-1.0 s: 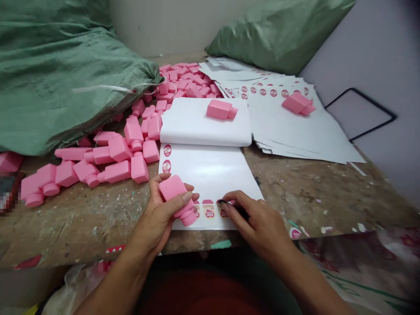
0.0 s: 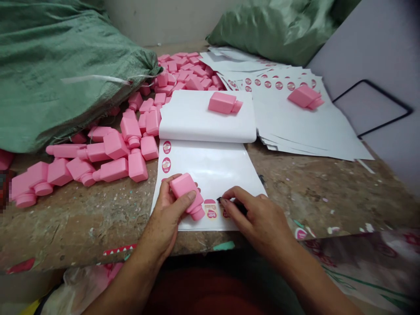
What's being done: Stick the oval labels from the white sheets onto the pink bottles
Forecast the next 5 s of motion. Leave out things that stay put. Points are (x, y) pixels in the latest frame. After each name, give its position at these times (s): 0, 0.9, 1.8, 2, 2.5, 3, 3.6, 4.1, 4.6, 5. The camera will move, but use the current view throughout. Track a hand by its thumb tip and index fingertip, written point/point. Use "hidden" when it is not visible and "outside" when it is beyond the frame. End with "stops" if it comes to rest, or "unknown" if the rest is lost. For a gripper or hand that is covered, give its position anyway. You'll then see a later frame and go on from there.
black pen-like tool: (235, 206) (234, 206) (244, 264) (266, 225) (239, 213) (233, 212) (239, 215) (241, 210) (243, 206) (224, 210)
pink plastic bottle: (188, 195) (187, 195) (183, 195) (189, 202) (205, 218) (205, 219) (210, 228) (94, 295) hidden hidden
pink plastic bottle: (138, 165) (138, 165) (138, 165) (138, 165) (138, 165) (138, 165) (138, 165) (138, 165) (139, 167) (163, 174)
pink and cream label: (210, 209) (210, 209) (207, 229) (233, 226) (214, 224) (211, 221) (210, 218) hidden hidden hidden
left hand: (197, 189)/(184, 178) (195, 189)/(184, 176) (189, 188)/(179, 178) (198, 197)/(184, 178) (184, 189)/(200, 183) (184, 189)/(201, 184) (226, 231)/(203, 192) outside/(119, 251) (129, 177)/(141, 162) (159, 178)/(158, 161)
right hand: (224, 201)/(223, 202) (224, 200)/(223, 203) (224, 264)/(208, 234) (240, 222)/(239, 220) (219, 209)/(223, 202) (217, 210)/(216, 203) (217, 214)/(218, 199) unknown

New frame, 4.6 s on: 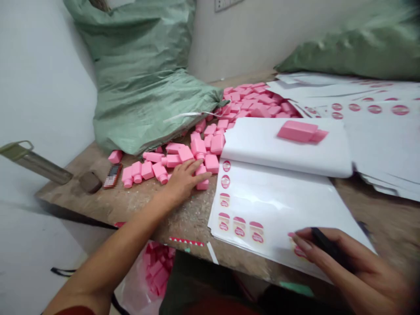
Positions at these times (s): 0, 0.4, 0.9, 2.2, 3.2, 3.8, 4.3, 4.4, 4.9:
black pen-like tool: (330, 248) (298, 245) (288, 237) (328, 243) (314, 244) (316, 233) (290, 232) (269, 219) (264, 228)
pink plastic bottle: (202, 178) (229, 187) (240, 207) (268, 238) (268, 241) (237, 261) hidden hidden hidden
pink plastic bottle: (182, 176) (182, 176) (182, 176) (182, 176) (182, 176) (182, 176) (184, 176) (183, 174) (222, 197)
pink and cream label: (257, 232) (257, 232) (257, 232) (285, 242) (272, 237) (240, 259) hidden hidden hidden
left hand: (196, 183)/(208, 173) (233, 188)/(229, 175) (247, 199)/(240, 192) (247, 204)/(270, 207) (284, 240)/(268, 216) (248, 277)/(237, 233) (186, 184)/(188, 172) (192, 183)/(192, 169) (224, 187)/(224, 179)
right hand: (294, 240)/(295, 237) (282, 234)/(271, 230) (277, 225)/(273, 231) (293, 233)/(302, 226) (295, 231)/(289, 224) (285, 223)/(285, 227) (264, 226)/(263, 218) (262, 223)/(256, 220) (258, 221)/(252, 224)

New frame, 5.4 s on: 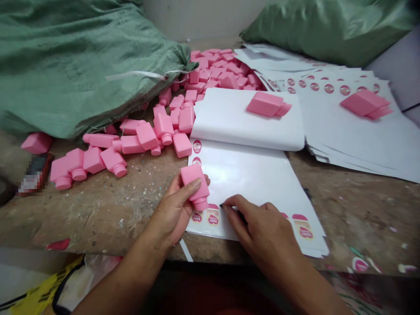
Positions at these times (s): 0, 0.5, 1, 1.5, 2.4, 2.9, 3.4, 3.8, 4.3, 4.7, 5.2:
black pen-like tool: (236, 213) (233, 228) (306, 229) (295, 235) (273, 230) (264, 228) (228, 206) (240, 203) (228, 211) (221, 209) (221, 207)
pink plastic bottle: (196, 186) (194, 185) (225, 221) (242, 234) (242, 239) (203, 266) hidden hidden hidden hidden hidden
pink plastic bottle: (114, 161) (114, 161) (114, 161) (114, 161) (114, 161) (114, 161) (118, 164) (154, 179) (184, 185) (186, 179) (189, 179)
pink and cream label: (213, 215) (213, 215) (264, 237) (265, 245) (249, 234) (206, 271) hidden hidden hidden hidden hidden
left hand: (200, 179)/(197, 167) (196, 178)/(194, 167) (226, 202)/(221, 187) (214, 198)/(239, 193) (261, 240)/(241, 205) outside/(200, 222) (113, 168)/(128, 159) (142, 199)/(165, 190) (181, 167)/(180, 165) (192, 172)/(193, 165) (193, 172)/(194, 165)
right hand: (230, 206)/(226, 211) (224, 224)/(213, 208) (261, 224)/(267, 222) (264, 226)/(272, 217) (260, 218)/(256, 199) (239, 226)/(238, 227) (224, 209)/(217, 203) (226, 199)/(220, 201) (222, 204)/(215, 206) (216, 201)/(211, 207) (213, 202)/(211, 206)

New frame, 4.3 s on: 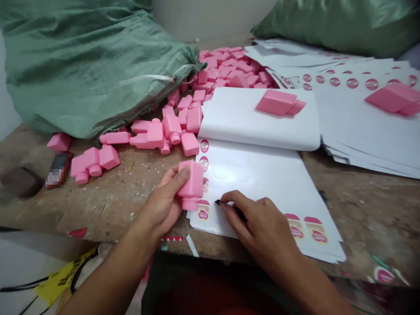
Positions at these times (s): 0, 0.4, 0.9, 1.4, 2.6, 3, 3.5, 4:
black pen-like tool: (235, 210) (228, 208) (228, 206) (229, 273) (284, 224) (298, 224) (274, 227) hidden
pink plastic bottle: (191, 183) (193, 177) (195, 177) (194, 176) (250, 237) (242, 238) (172, 278) hidden
pink and cream label: (203, 210) (203, 210) (203, 210) (193, 263) (263, 239) (248, 235) (171, 288) hidden
left hand: (188, 165)/(188, 164) (199, 171)/(200, 164) (200, 171)/(201, 164) (198, 171)/(201, 164) (227, 200)/(238, 197) (250, 230)/(233, 202) (176, 314)/(180, 228) (109, 164)/(120, 153)
right hand: (229, 202)/(222, 204) (223, 199)/(218, 206) (220, 200)/(218, 205) (208, 277)/(191, 252) (260, 219)/(260, 193) (267, 216)/(260, 212) (244, 221)/(245, 223) unknown

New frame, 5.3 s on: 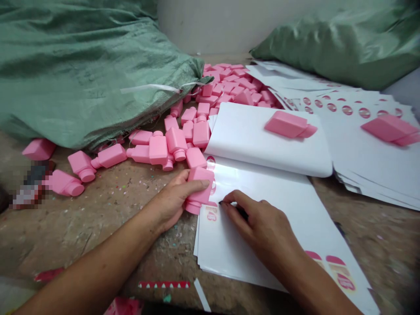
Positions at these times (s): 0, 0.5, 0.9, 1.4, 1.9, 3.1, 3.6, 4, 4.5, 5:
black pen-like tool: (238, 209) (237, 207) (225, 284) (335, 293) (357, 313) hidden hidden (372, 290) (351, 279) (341, 275)
pink plastic bottle: (199, 190) (198, 190) (197, 190) (247, 283) outside outside hidden hidden hidden hidden
pink plastic bottle: (81, 165) (81, 165) (81, 165) (81, 165) (81, 165) (81, 165) (85, 172) (149, 194) (280, 237) (272, 234)
pink and cream label: (211, 213) (211, 213) (195, 237) (290, 310) outside outside hidden hidden hidden hidden
left hand: (210, 182)/(208, 172) (211, 181)/(209, 172) (210, 181)/(208, 173) (246, 248)/(232, 219) (239, 243)/(258, 234) outside/(191, 280) (81, 160)/(73, 155) unknown
right hand: (227, 204)/(224, 205) (226, 202)/(224, 206) (213, 270)/(200, 239) (288, 280)/(291, 267) (311, 293)/(314, 276) unknown

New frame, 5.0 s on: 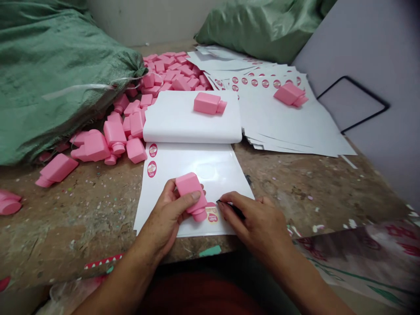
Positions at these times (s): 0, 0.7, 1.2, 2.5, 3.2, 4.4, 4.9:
black pen-like tool: (234, 209) (274, 257) (234, 225) (226, 221) (224, 219) hidden (259, 214)
pink plastic bottle: (192, 195) (185, 194) (196, 234) (198, 230) (194, 235) hidden hidden
pink plastic bottle: (57, 169) (57, 169) (57, 169) (57, 169) (57, 169) (68, 164) (170, 185)
pink and cream label: (212, 213) (230, 251) (205, 237) (202, 231) (196, 228) hidden hidden
left hand: (199, 190)/(193, 180) (188, 185)/(187, 177) (169, 193)/(195, 194) (178, 199)/(194, 197) (205, 232)/(196, 200) (61, 169)/(55, 159) (166, 172)/(175, 169)
right hand: (224, 201)/(221, 206) (235, 260)/(229, 248) (210, 220)/(216, 212) (205, 216)/(211, 211) (209, 212)/(208, 207) unknown

